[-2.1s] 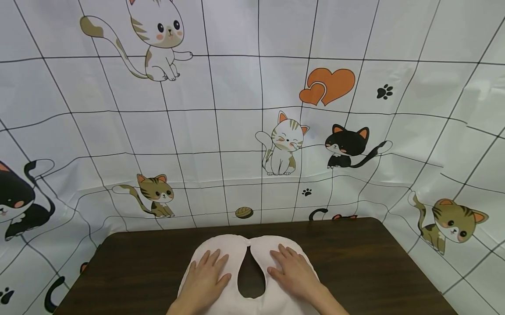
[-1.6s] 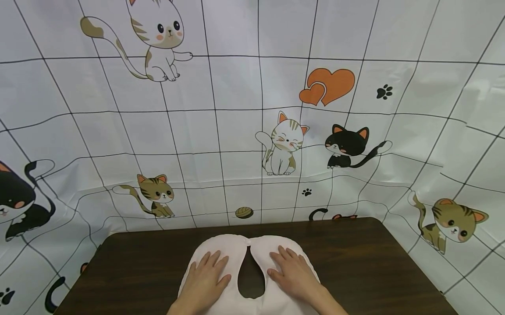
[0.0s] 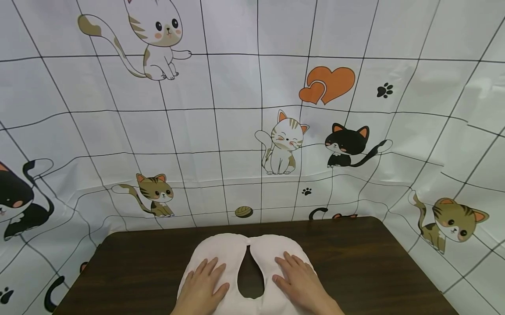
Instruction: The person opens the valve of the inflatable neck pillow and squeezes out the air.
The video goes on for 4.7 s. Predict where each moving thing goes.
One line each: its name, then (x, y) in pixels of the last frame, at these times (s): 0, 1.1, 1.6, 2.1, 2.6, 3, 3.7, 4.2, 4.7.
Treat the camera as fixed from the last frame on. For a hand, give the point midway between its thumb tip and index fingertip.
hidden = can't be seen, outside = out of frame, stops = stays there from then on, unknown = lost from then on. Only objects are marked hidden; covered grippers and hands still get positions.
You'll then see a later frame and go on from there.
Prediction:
left hand: (225, 276) (224, 282) (224, 285) (224, 287) (221, 287) (218, 289) (219, 295) (220, 296) (220, 301)
right hand: (272, 268) (273, 272) (273, 274) (273, 276) (277, 274) (280, 276) (279, 280) (280, 283) (283, 284)

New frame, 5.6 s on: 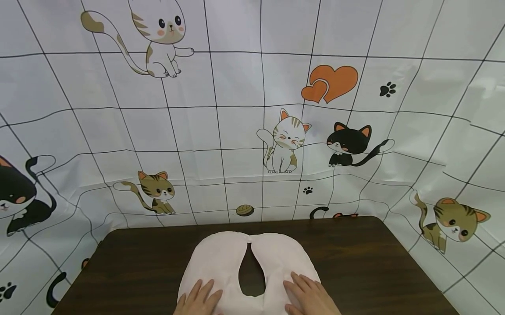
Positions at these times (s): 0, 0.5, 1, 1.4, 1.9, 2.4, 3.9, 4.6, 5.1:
right hand: (281, 296) (280, 297) (275, 294) (264, 311) outside outside (256, 241) (258, 243) (265, 248)

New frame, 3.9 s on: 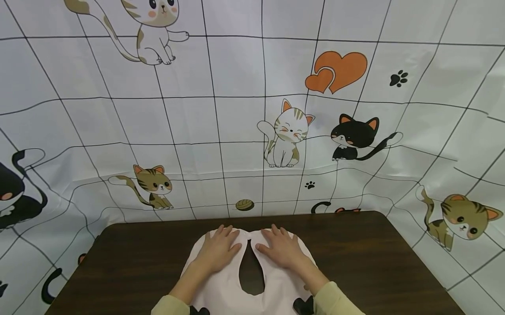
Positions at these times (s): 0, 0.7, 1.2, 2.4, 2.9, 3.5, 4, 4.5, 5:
left hand: (237, 237) (235, 240) (234, 244) (232, 259) (232, 260) (230, 259) (226, 266) (222, 272) (222, 273)
right hand: (257, 237) (259, 239) (265, 244) (265, 255) (265, 257) unknown

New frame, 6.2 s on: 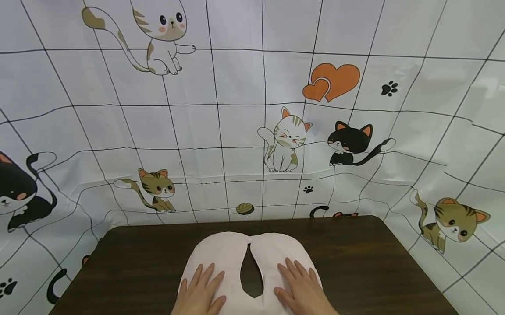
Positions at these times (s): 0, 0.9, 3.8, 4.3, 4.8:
left hand: (222, 287) (219, 301) unknown
right hand: (274, 277) (275, 282) outside outside outside

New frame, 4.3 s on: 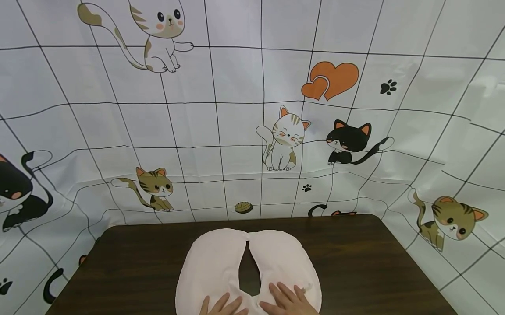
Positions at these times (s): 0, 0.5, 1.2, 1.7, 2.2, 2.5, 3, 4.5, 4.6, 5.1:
right hand: outside outside (264, 240) (257, 236) (258, 242) unknown

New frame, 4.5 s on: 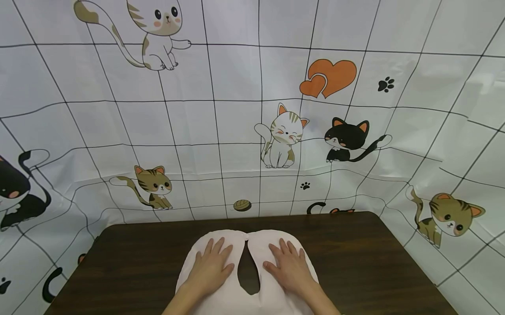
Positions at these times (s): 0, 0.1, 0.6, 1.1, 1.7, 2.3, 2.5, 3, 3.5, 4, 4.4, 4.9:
left hand: (229, 255) (229, 255) (224, 262) (223, 264) (224, 269) (222, 282) (223, 287) (226, 292) (226, 295) (224, 297) (227, 300) (221, 313)
right hand: (264, 253) (265, 253) (267, 261) (267, 264) (268, 264) (272, 276) (272, 275) (272, 279) (272, 281) (275, 280) (277, 284) (282, 290)

